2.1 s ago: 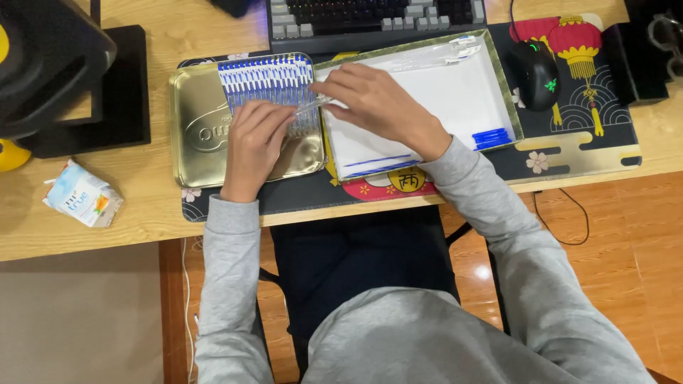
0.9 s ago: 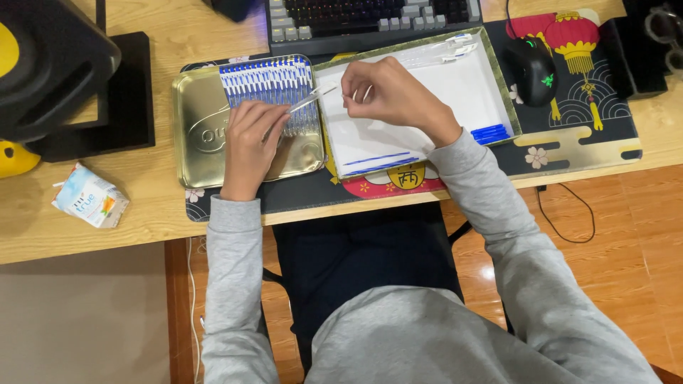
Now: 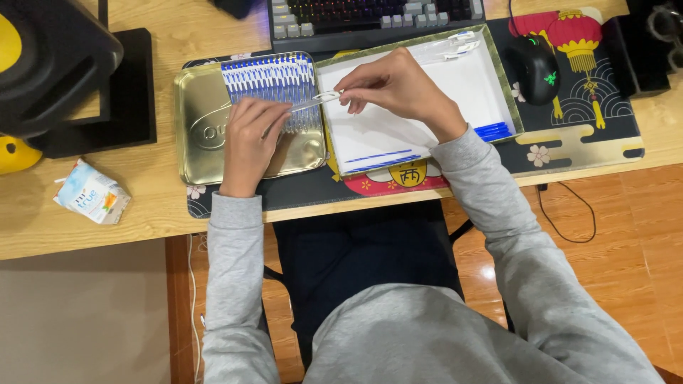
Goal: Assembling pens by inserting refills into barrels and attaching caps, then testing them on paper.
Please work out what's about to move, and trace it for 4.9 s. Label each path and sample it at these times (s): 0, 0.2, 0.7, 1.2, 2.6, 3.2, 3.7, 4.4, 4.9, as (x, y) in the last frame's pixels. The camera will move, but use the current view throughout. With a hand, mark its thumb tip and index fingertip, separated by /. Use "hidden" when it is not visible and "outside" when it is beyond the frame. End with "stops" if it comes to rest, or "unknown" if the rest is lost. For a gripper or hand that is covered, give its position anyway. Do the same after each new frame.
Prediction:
thin blue ink refill: (378, 156) (378, 156) (378, 155) (378, 135) (379, 76) (383, 97) (363, 95) hidden hidden
right hand: (342, 103)/(335, 91) (342, 117)/(326, 84) (374, 164)/(366, 153) (374, 142)/(371, 134) (366, 80)/(369, 83) (362, 106)/(365, 108) (388, 60)/(351, 50) (483, 135)/(481, 138) (498, 133)/(497, 133)

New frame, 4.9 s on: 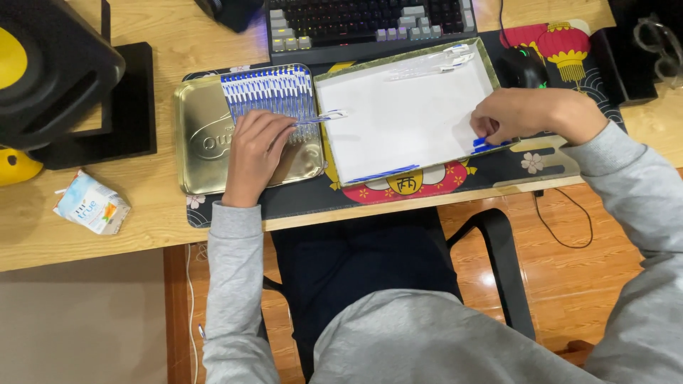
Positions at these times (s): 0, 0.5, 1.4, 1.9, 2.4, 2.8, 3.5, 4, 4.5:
blue pen cap: (483, 141) (417, 88) (358, 97) (358, 98) (358, 100) (360, 99) (358, 98) (353, 113) hidden
right hand: (491, 142)/(490, 141) (420, 93)/(407, 86) (354, 99)/(348, 99) (353, 100)/(346, 101) (350, 104)/(344, 103) (349, 103)/(345, 106) (349, 100)/(344, 106) (345, 123)/(326, 110) (345, 138)/(334, 126)

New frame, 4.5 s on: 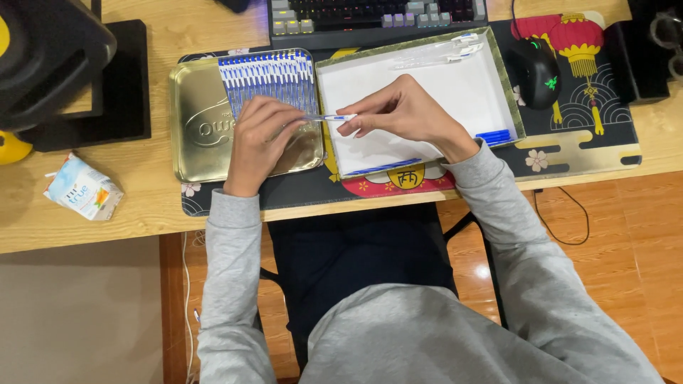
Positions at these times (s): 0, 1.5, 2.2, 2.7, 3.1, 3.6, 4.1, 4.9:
clear pen barrel with white clip: (316, 117) (189, 101) (203, 103) (211, 99) (214, 97) (214, 89) stops
left hand: (305, 120)/(305, 117) (205, 112)/(190, 93) (217, 109)/(192, 87) (234, 105)/(211, 81) (237, 104)/(218, 78) (239, 104)/(222, 78) (239, 100)/(227, 77) (229, 101)/(222, 81)
right hand: (349, 128)/(338, 114) (336, 102)/(331, 127) (334, 106)/(331, 125) (332, 116)/(326, 130) (331, 118)/(325, 129) (332, 121)/(326, 129) (331, 126)/(327, 132) (366, 177)/(366, 167)

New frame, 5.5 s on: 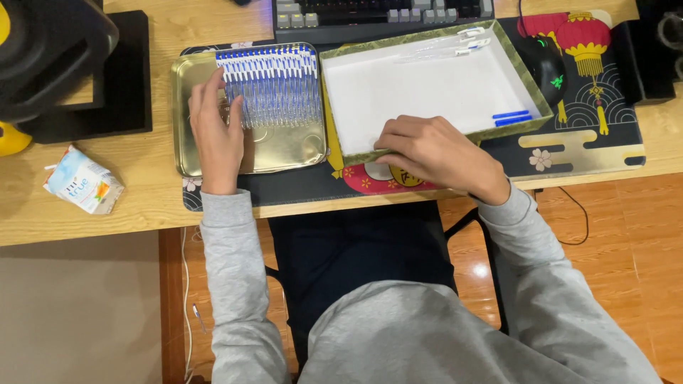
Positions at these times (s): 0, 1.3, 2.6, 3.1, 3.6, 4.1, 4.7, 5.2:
left hand: (237, 95)/(223, 69) (236, 92)/(239, 70) (265, 113)/(274, 141) (260, 113)/(282, 110) (259, 120)/(288, 117) (258, 96)/(264, 64) (259, 130)/(271, 141) (271, 107)/(287, 102)
right hand: (378, 161)/(379, 149) (472, 112)/(473, 105) (389, 76)/(381, 102) (401, 77)/(376, 80) (407, 95)/(394, 111) (373, 68)/(385, 24) (423, 74)/(410, 88) (389, 65)/(375, 77)

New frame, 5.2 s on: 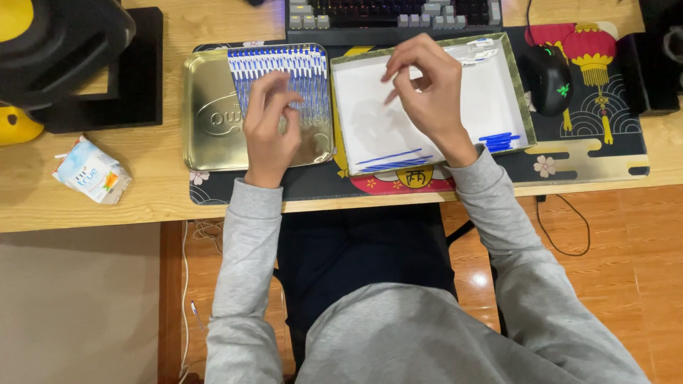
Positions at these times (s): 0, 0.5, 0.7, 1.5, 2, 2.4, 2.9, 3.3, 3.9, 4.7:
clear pen barrel with white clip: (236, 86) (236, 86) (236, 86) (236, 86) (236, 86) (231, 79) (225, 84) (215, 85) (306, 82) (323, 28)
left hand: (283, 103)/(299, 99) (289, 90)/(251, 52) (273, 91)/(257, 57) (271, 97)/(282, 100) (233, 88)/(222, 75) (228, 76)/(229, 72) (228, 82)/(229, 84) (220, 89)/(207, 77) (310, 84)/(320, 73) (324, 82)/(335, 59)
right hand: (401, 66)/(387, 78) (396, 55)/(380, 46) (404, 57)/(377, 81) (389, 71)/(375, 100) (373, 90)/(368, 112) (368, 97)/(365, 116) (367, 98)/(363, 115) (368, 98)/(363, 117) (349, 136)/(322, 109) (340, 121)/(340, 119)

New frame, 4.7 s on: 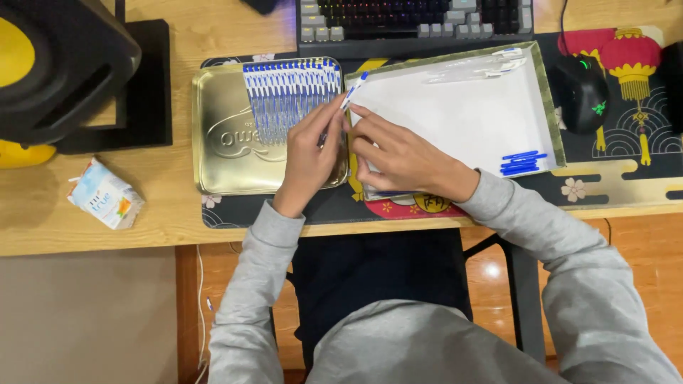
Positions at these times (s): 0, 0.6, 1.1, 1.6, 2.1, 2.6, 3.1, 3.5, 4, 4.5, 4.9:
clear pen barrel with white clip: (343, 107) (353, 90) (346, 92) (355, 94) (356, 93) (360, 98) (356, 99) (357, 96) (345, 95) (354, 96) (362, 99)
left hand: (340, 116)/(353, 93) (361, 114)/(364, 85) (355, 113)/(357, 85) (358, 116)/(360, 86) (354, 117)/(359, 85) (358, 122)/(364, 91) (358, 119)/(363, 92) (359, 120)/(363, 89) (352, 113)/(356, 86) (358, 118)/(361, 86) (359, 123)/(366, 88)
right hand: (358, 157)/(358, 154) (364, 151)/(370, 149) (364, 157)/(368, 156) (370, 154)/(377, 157) (375, 149)/(382, 162) (373, 157)/(381, 163) (374, 151)/(378, 160) (368, 156)/(372, 160) (371, 153)/(376, 159) (370, 152)/(374, 157) (375, 155)/(378, 158)

